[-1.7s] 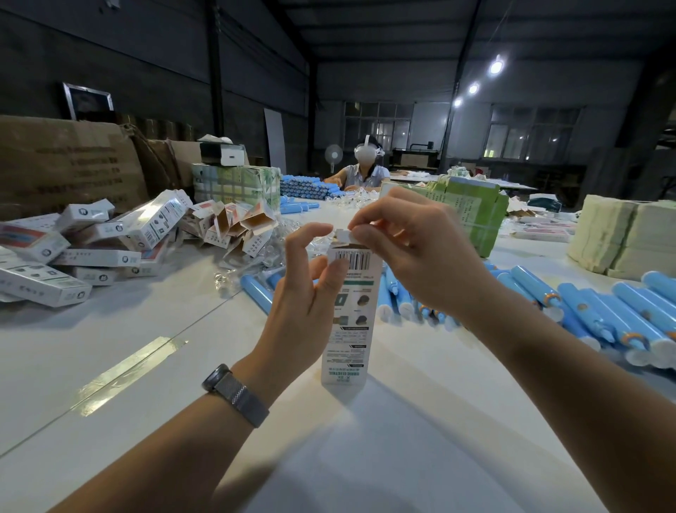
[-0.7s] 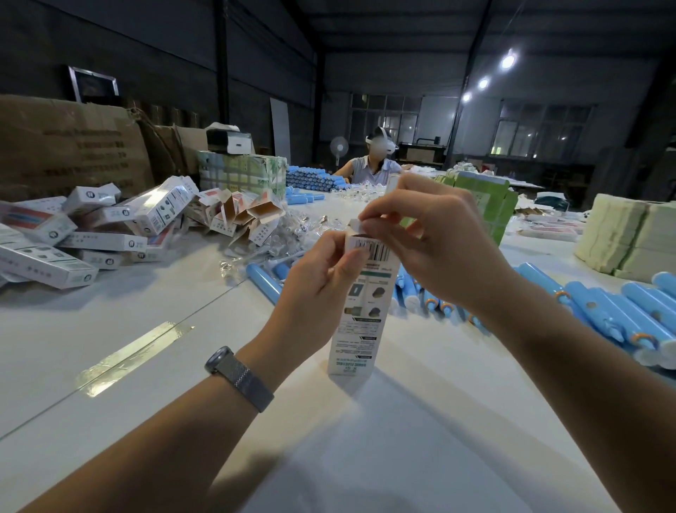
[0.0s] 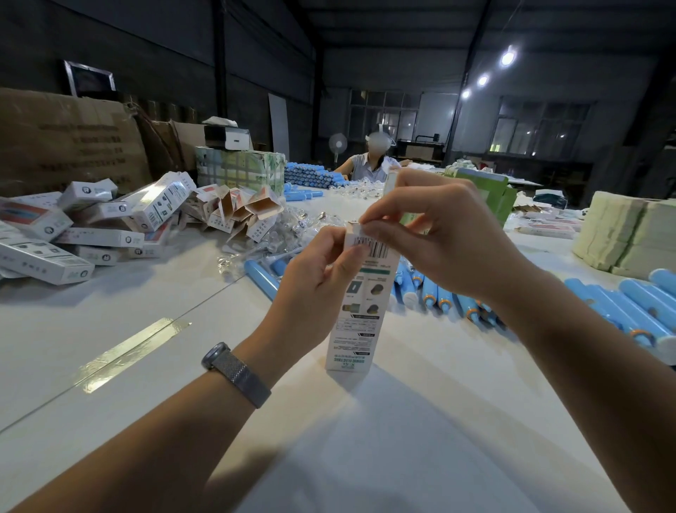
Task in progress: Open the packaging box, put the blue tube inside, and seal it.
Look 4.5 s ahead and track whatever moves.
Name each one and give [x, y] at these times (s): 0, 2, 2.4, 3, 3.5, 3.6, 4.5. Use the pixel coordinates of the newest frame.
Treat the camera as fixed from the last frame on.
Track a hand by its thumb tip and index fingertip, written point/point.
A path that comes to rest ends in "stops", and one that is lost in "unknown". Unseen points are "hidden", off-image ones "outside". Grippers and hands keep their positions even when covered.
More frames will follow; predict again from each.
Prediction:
white and pink toothbrush box: hidden hidden hidden hidden [261, 212] [265, 210] [396, 228]

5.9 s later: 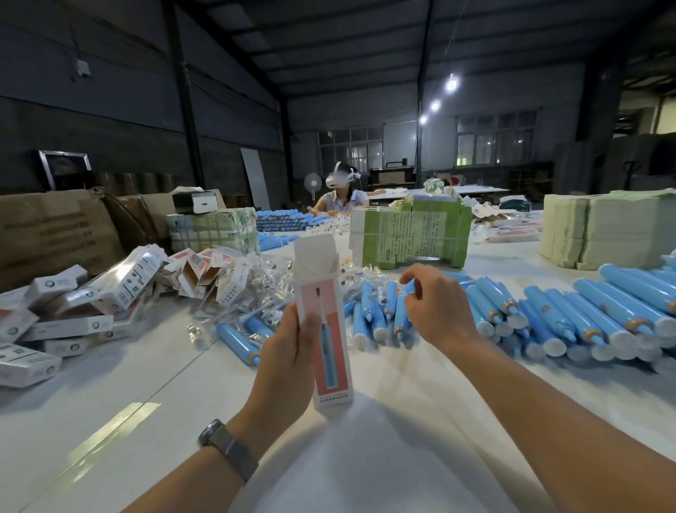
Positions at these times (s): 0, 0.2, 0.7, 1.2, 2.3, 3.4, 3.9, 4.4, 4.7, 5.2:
white and pink toothbrush box: [325, 333] [322, 326] [321, 326] [330, 331] [294, 320] [304, 327] [312, 328] [310, 328] [310, 327] [310, 336]
blue tube: [404, 310] [409, 282] [377, 227] [369, 257] hidden hidden hidden hidden hidden hidden
brush head in clear wrapper: hidden hidden hidden hidden hidden [345, 238] [333, 247] [322, 270] hidden hidden
left hand: [312, 314]/[323, 315] [310, 314]/[319, 307] [311, 317]/[307, 310] [331, 332]/[321, 316] [288, 308]/[282, 302] [298, 310]/[291, 311] [306, 316]/[297, 312] [309, 317]/[298, 311] [305, 315]/[295, 309] [293, 301]/[280, 265]
right hand: [422, 292]/[404, 281] [424, 250]/[417, 231] [443, 172]/[454, 130] [394, 201]/[396, 160] [337, 353]/[326, 324] [345, 234]/[350, 198] [330, 250]/[334, 217] [321, 271]/[325, 260] [318, 280]/[315, 283] [303, 282]/[321, 252]

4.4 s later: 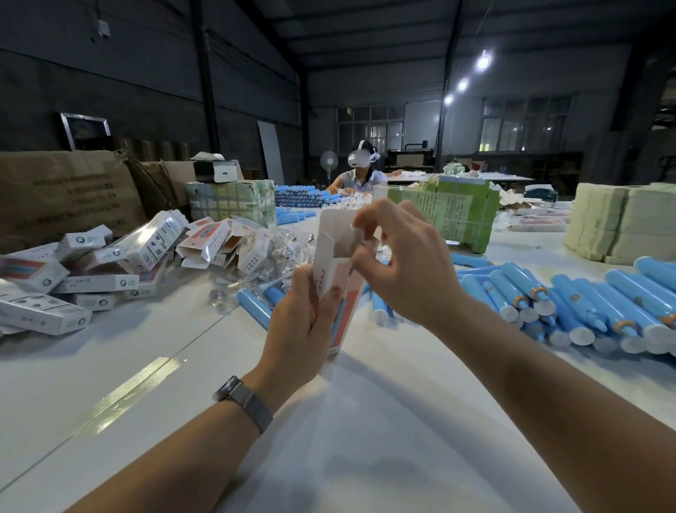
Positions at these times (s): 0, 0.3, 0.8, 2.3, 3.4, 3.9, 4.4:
white and pink toothbrush box: [338, 296] [337, 296] [339, 303] [340, 310] stops
left hand: [337, 286]/[325, 280] [333, 284]/[322, 277] [323, 268]/[313, 232] [320, 267]/[316, 235] [328, 265]/[327, 248] [319, 252]/[326, 254] [325, 256]/[326, 240]
right hand: [354, 239]/[358, 229] [350, 249]/[344, 253] [335, 250]/[355, 221] [340, 252]/[356, 220] [335, 255]/[340, 251] [335, 253]/[334, 253] [337, 243]/[335, 246]

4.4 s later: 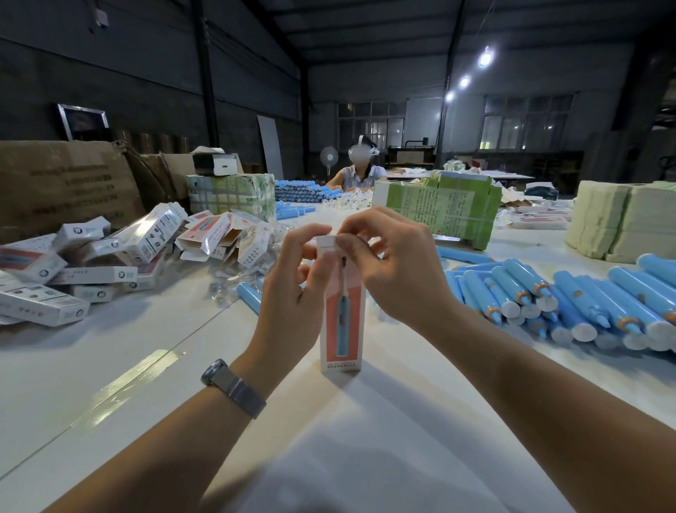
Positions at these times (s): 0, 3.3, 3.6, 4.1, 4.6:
white and pink toothbrush box: [206, 233] [206, 233] [206, 233] [206, 233] [200, 211]

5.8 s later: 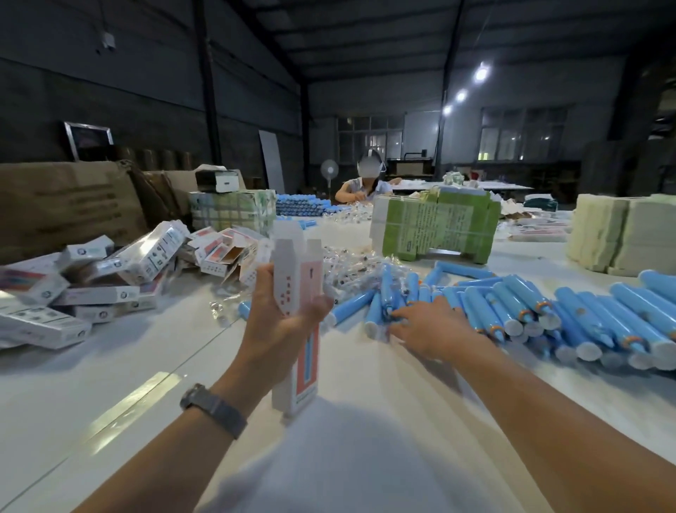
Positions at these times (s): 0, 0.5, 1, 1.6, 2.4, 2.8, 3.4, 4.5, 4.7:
white and pink toothbrush box: [299, 328] [318, 323] [321, 323] [323, 326] [322, 326] [286, 308] [275, 296] [293, 294] [294, 295]
blue tube: [413, 296] [402, 307] [397, 203] [332, 191] [322, 246] hidden hidden hidden hidden
brush head in clear wrapper: hidden hidden hidden hidden hidden hidden [321, 296] [307, 254] hidden
left hand: [328, 293]/[298, 271] [328, 303]/[301, 290] [328, 299]/[315, 288] [336, 301]/[316, 297] [335, 302]/[312, 291] [300, 288]/[272, 284] [294, 288]/[265, 280] [307, 296]/[275, 294] [314, 298]/[282, 293]
right hand: [392, 328]/[388, 321] [401, 330]/[414, 308] [392, 214]/[389, 211] [320, 241]/[342, 176] [312, 241]/[321, 201] [361, 250]/[353, 241] [322, 296]/[319, 294] [309, 248]/[316, 242] [297, 261]/[308, 269]

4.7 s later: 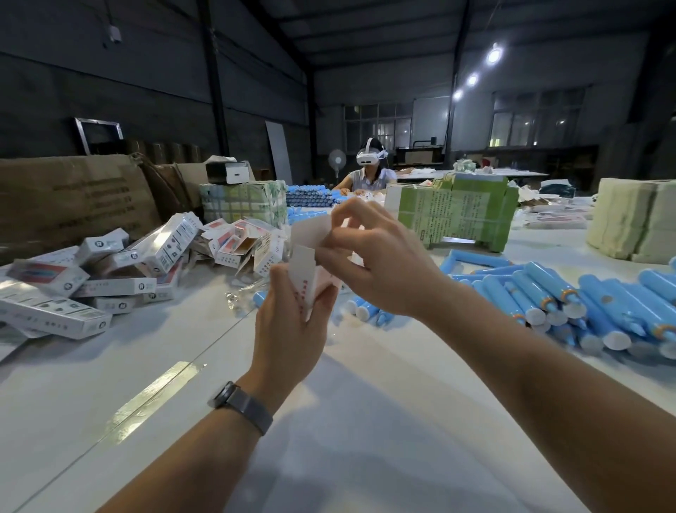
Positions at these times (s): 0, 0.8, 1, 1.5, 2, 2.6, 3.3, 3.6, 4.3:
white and pink toothbrush box: [314, 283] [322, 309] stops
left hand: [332, 287]/[300, 282] [308, 268]/[297, 234] [307, 268]/[310, 256] [311, 266]/[310, 250] [314, 265]/[312, 241] [311, 259]/[314, 252] [313, 259]/[303, 242] [314, 262]/[310, 244] [308, 258]/[306, 254]
right hand: [316, 249]/[326, 258] [323, 260]/[326, 229] [326, 260]/[325, 231] [329, 265]/[334, 239] [331, 263]/[328, 248] [324, 259]/[318, 250] [325, 244]/[323, 248] [324, 241]/[320, 242] [328, 257]/[329, 234]

